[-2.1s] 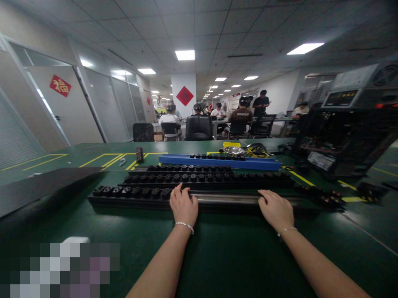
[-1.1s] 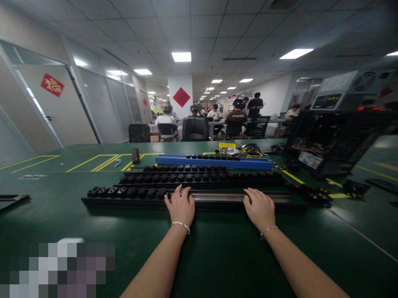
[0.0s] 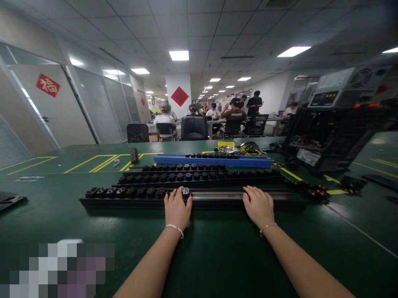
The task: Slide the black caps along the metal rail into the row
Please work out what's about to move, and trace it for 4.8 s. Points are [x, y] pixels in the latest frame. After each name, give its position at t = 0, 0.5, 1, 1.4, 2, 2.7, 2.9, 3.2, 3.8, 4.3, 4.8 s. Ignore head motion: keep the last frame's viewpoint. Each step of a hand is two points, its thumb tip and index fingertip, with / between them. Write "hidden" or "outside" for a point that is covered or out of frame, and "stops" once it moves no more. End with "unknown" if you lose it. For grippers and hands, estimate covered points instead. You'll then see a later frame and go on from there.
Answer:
black round cap: [186, 192] [189, 193] [190, 193] [191, 193] [194, 193] [195, 193] [195, 193] [196, 193] [198, 193] stops
left hand: [189, 196]/[182, 188] [189, 197]/[187, 188] [190, 198]/[187, 189] [190, 198]/[188, 190] [193, 198]/[190, 191] [194, 199]/[191, 191] [194, 200]/[192, 191] [195, 200]/[193, 192] [195, 200]/[194, 193] stops
right hand: [246, 194]/[243, 189] [237, 201]/[236, 193] [236, 202]/[235, 197] stops

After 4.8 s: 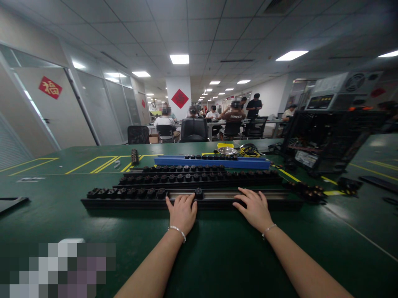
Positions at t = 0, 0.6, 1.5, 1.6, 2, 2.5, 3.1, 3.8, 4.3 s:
black round cap: [199, 194] [201, 193] [202, 192] [203, 192] [203, 193] [206, 193] [208, 193] stops
right hand: [234, 202]/[234, 199] [234, 205]/[230, 198] [212, 208]/[205, 198] [213, 209]/[205, 199] [213, 208]/[206, 199] [215, 205]/[208, 199] [216, 206]/[211, 200] [216, 206]/[212, 200] [217, 206]/[214, 200]

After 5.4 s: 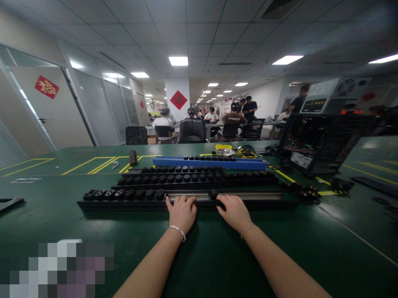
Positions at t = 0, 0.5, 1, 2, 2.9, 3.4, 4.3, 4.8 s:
black round cap: [213, 194] [214, 194] [216, 194] [218, 193] [221, 193] [223, 193] [226, 193] [229, 193]
right hand: [219, 206]/[216, 200] [219, 205]/[217, 200] [220, 204]/[219, 201] [222, 201]/[221, 203] [225, 200]/[225, 204] [227, 199]/[227, 203] [229, 198]/[229, 203] [225, 195]/[230, 189]

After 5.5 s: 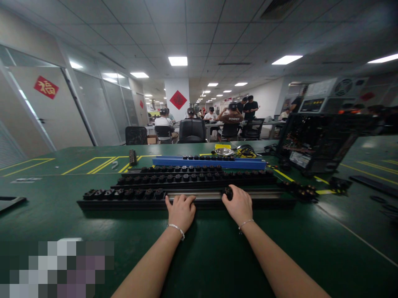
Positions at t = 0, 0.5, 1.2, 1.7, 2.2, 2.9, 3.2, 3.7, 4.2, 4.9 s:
black round cap: [229, 192] [230, 192] [232, 192] [233, 192] [234, 192] [237, 192] [239, 192] [241, 192] [241, 191] [244, 191]
right hand: [226, 194]/[229, 187] [228, 194]/[229, 187] [231, 195]/[231, 187] [231, 194]/[233, 187] [232, 194]/[233, 187] [235, 195]/[236, 187] [238, 194]/[237, 187] [239, 195]/[239, 187] [239, 195]/[239, 187] [243, 195]/[242, 186]

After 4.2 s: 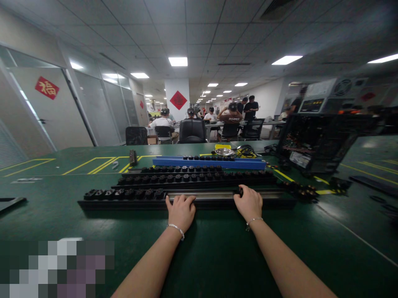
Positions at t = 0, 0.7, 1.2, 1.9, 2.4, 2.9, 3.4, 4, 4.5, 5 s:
black round cap: [241, 191] [244, 191] [246, 191] [250, 191] [250, 191] [254, 191] [257, 191] [259, 190] [262, 191] [263, 191]
right hand: [239, 195]/[239, 187] [242, 195]/[242, 186] [245, 195]/[244, 187] [247, 194]/[248, 187] [248, 194]/[247, 186] [250, 194]/[251, 187] [253, 194]/[254, 187] [256, 194]/[257, 187] [258, 194]/[260, 187] [260, 194]/[261, 187]

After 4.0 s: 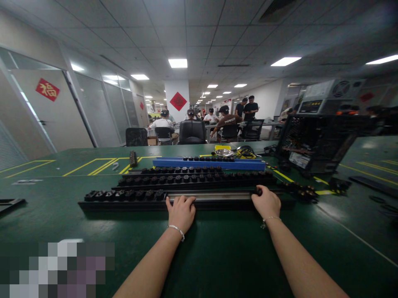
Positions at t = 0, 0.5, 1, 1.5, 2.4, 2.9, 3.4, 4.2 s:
black round cap: [259, 191] [262, 192] [263, 192] [264, 192] [267, 192] [270, 192] [272, 193] [275, 193]
right hand: [256, 195]/[257, 187] [258, 195]/[260, 188] [260, 195]/[261, 188] [261, 195]/[262, 188] [263, 195]/[265, 188] [265, 194]/[267, 188] [267, 195]/[270, 189] [269, 194]/[272, 189]

